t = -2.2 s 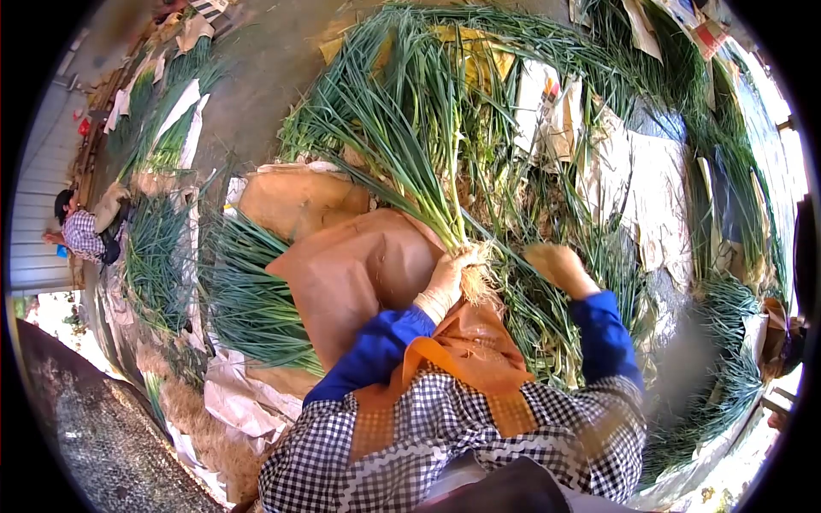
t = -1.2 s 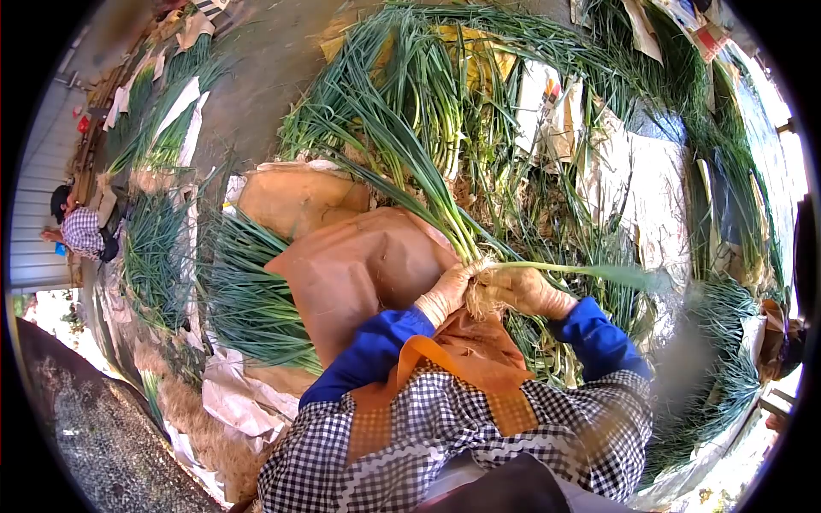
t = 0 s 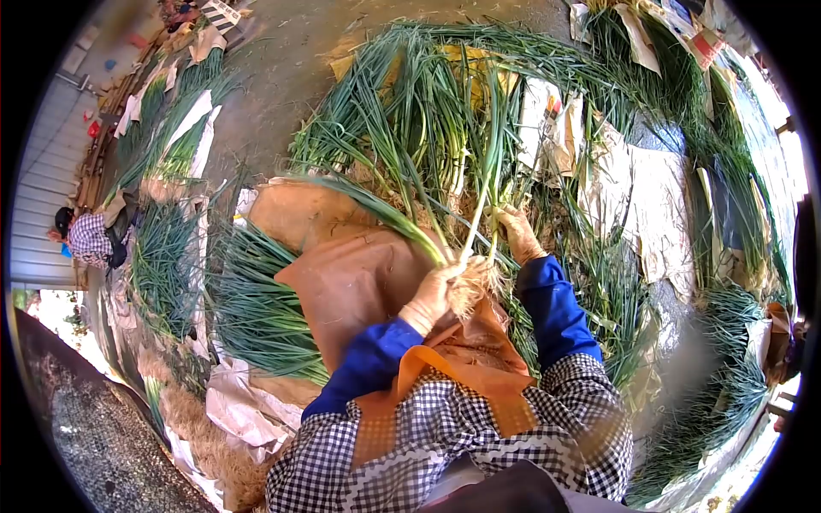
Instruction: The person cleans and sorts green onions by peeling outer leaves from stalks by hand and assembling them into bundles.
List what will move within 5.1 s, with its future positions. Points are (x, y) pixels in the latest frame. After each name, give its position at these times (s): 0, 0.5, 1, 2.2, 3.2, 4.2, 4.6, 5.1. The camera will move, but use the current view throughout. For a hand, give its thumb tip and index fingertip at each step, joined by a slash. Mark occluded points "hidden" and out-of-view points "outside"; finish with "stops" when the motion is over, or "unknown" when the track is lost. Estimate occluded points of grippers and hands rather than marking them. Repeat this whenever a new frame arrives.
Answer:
bunch of green onions: (430, 218) (433, 219) (432, 211) (432, 218) (370, 172) (369, 173) (442, 208) (435, 217)
green onion stalk: hidden hidden hidden hidden hidden (544, 153) (529, 217) (511, 220)
left hand: (459, 263)/(471, 254) (464, 266)/(471, 259) (463, 259)/(480, 263) (481, 267)/(484, 256) (399, 209)/(406, 205) (407, 209)/(414, 203) (505, 268)/(503, 274) (501, 280)/(500, 276)
right hand: (497, 209)/(489, 217) (519, 312)/(521, 318) (471, 217)/(462, 218) (469, 238)/(468, 230) (484, 225)/(509, 206) (534, 171)/(533, 175) (523, 247)/(510, 249) (571, 307)/(577, 308)

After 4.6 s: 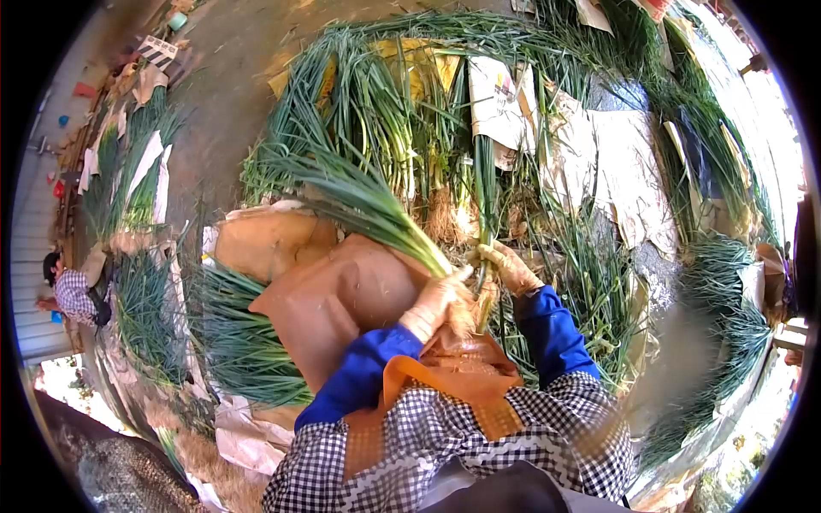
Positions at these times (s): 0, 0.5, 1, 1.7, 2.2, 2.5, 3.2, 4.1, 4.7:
green onion stalk: (486, 212) (469, 216) (468, 211) (467, 212) (465, 216) (463, 218) (466, 213) hidden hidden
left hand: (468, 270)/(468, 276) (468, 281)/(466, 277) (472, 286)/(466, 276) (466, 278)/(459, 273) (467, 281)/(459, 266) (456, 275)/(453, 264) (452, 270)/(454, 265) (467, 275)/(470, 269) (434, 281)/(436, 277)
right hand: (485, 244)/(472, 248) (548, 293)/(555, 292) (467, 229)/(475, 234) (467, 223)/(472, 231) (533, 276)/(531, 270) (454, 280)/(465, 285) (513, 326)/(515, 332) (480, 260)/(471, 267) (503, 244)/(498, 254)

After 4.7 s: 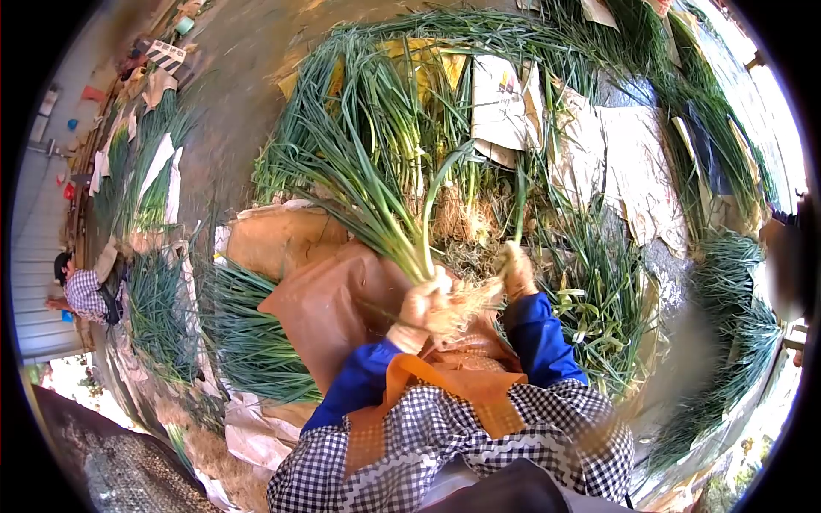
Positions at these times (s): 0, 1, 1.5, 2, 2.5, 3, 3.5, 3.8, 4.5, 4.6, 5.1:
bunch of green onions: (389, 224) (419, 239) (405, 232) (400, 225) (363, 207) (380, 209) (389, 214) (396, 234) (398, 230) (397, 230) (384, 207)
green onion stalk: hidden hidden hidden hidden hidden (466, 154) (476, 213) (482, 225) (465, 221) (468, 222) (426, 188)
left hand: (441, 276)/(443, 273) (489, 302)/(495, 298) (470, 283)/(473, 280) (457, 277)/(467, 275) (368, 283)/(376, 284) (443, 263)/(450, 259) (461, 266)/(467, 261) (463, 286)/(467, 282) (455, 274)/(467, 269) (459, 276)/(467, 272) (418, 275)/(425, 252)
right hand: (511, 241)/(507, 251) (489, 257)/(473, 256) (532, 284)/(527, 299) (473, 290)/(475, 287) (476, 201)/(480, 201) (460, 182)/(469, 182) (487, 270)/(479, 266) (498, 275)/(492, 271) (548, 289)/(555, 277) (483, 266)/(482, 253) (511, 262)/(516, 265)

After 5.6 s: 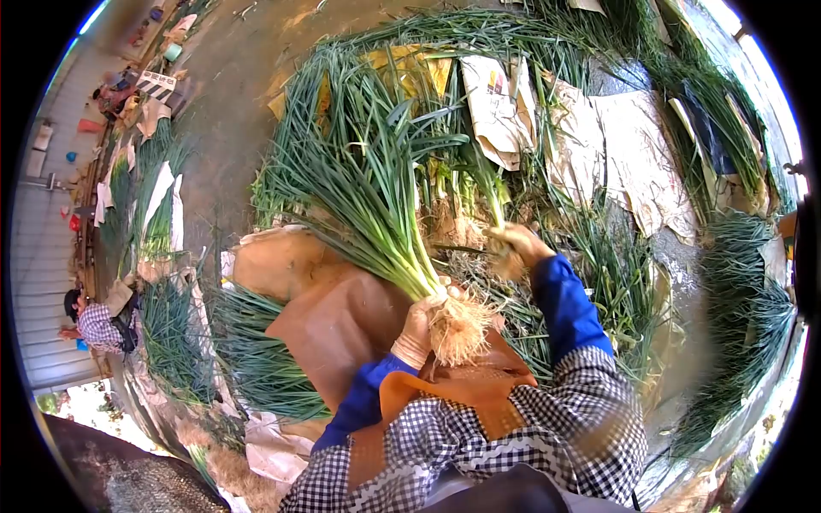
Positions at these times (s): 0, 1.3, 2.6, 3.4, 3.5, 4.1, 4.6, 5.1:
bunch of green onions: (382, 237) (401, 243) (404, 244) (409, 247) (412, 248) (400, 245) (179, 221) (345, 205)
green onion stalk: (493, 199) (474, 214) (472, 232) (488, 242) (480, 241) (451, 237) hidden hidden
left hand: (442, 298)/(448, 281) (477, 297)/(476, 298) (468, 294)/(474, 293) (469, 299)/(479, 294) (474, 298)/(483, 293) (449, 305)/(459, 301) (244, 293)/(268, 245) (386, 258)/(395, 247)
right hand: (489, 238)/(487, 239) (468, 235)/(479, 233) (499, 266)/(492, 259) (518, 281)/(507, 291) (517, 281)/(505, 296) (469, 276)/(459, 266) (456, 211)/(470, 205) (511, 216)/(514, 216)

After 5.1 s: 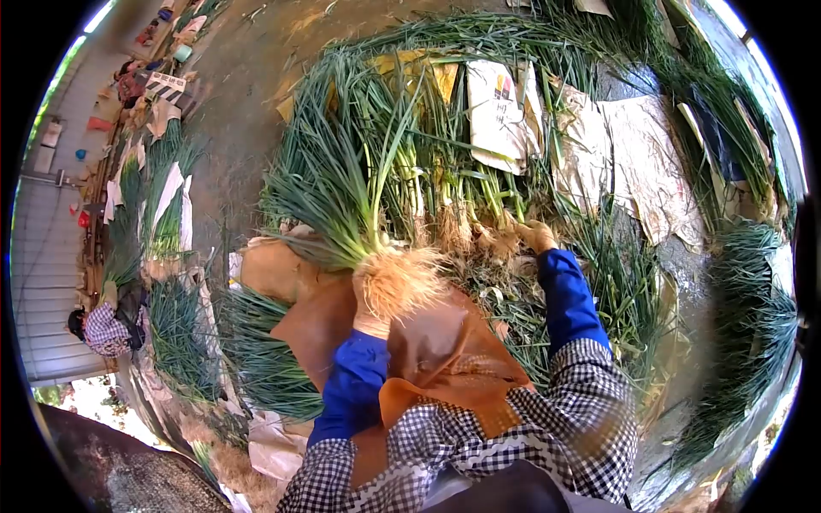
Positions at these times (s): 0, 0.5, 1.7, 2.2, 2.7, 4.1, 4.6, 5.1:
bunch of green onions: (349, 212) (369, 240) (400, 249) (399, 250) (395, 255) (400, 254) (408, 250) (403, 256)
green onion stalks with roots: (500, 205) (481, 191) (474, 232) (471, 226) (473, 229) (474, 232) (482, 230) (465, 238)
left hand: (389, 266)/(398, 254) (439, 279)/(454, 270) (469, 299)/(477, 292) (470, 295)/(473, 287) (467, 294)/(481, 289) (469, 297)/(473, 289) (474, 299)/(482, 290) (468, 299)/(483, 293)
right hand: (517, 223)/(520, 223) (478, 229)/(493, 222) (597, 317)/(607, 316) (490, 251)/(501, 257) (499, 271)/(492, 266) (476, 282)/(472, 278) (483, 290)/(479, 287) (522, 270)/(516, 270)

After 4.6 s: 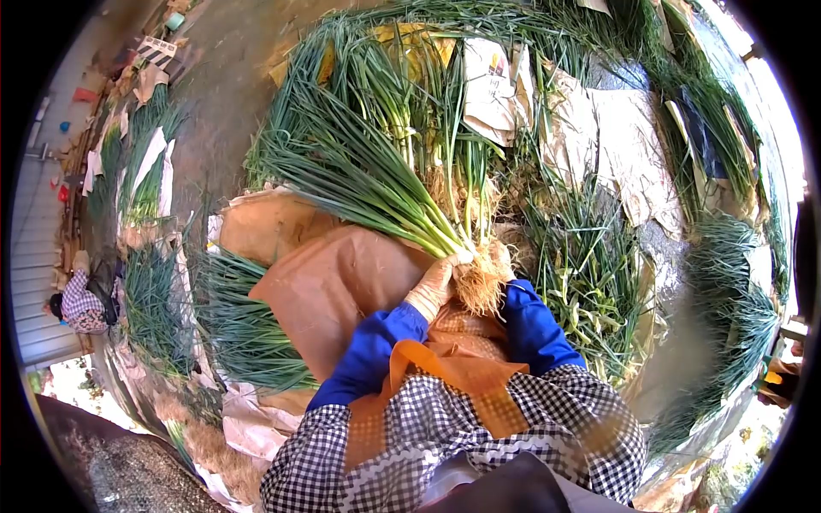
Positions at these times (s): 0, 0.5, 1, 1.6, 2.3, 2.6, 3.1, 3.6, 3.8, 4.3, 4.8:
bunch of green onions: (398, 205) (394, 209) (393, 209) (404, 215) (410, 214) (411, 213) (406, 208) (395, 201) (394, 188) (264, 141) (155, 180)
green onion stalks with roots: (472, 190) (457, 193) (457, 193) (462, 195) (464, 201) (465, 200) (466, 192) (458, 188) (449, 176) hidden hidden
thin green onion stalk: hidden (501, 196) (528, 212) (524, 210) (524, 210) (524, 210) (524, 210) (524, 210) (524, 210) hidden hidden
left hand: (463, 257)/(470, 249) (459, 254)/(473, 249) (458, 257)/(473, 252) (463, 274)/(472, 269) (468, 277)/(473, 272) (463, 277)/(467, 272) (456, 267)/(475, 258) (438, 258)/(457, 252) (413, 247)/(441, 236) (212, 261)/(229, 229) (140, 281)/(145, 253)
right hand: (472, 249)/(467, 246) (507, 236)/(501, 236) (526, 255)/(538, 257) (477, 244)/(477, 244) (469, 243)/(472, 248) (467, 248)/(475, 248) (522, 260)/(523, 246) (528, 307)/(527, 306) (504, 235)/(504, 223) (408, 208)/(412, 195) (337, 213)/(348, 203)

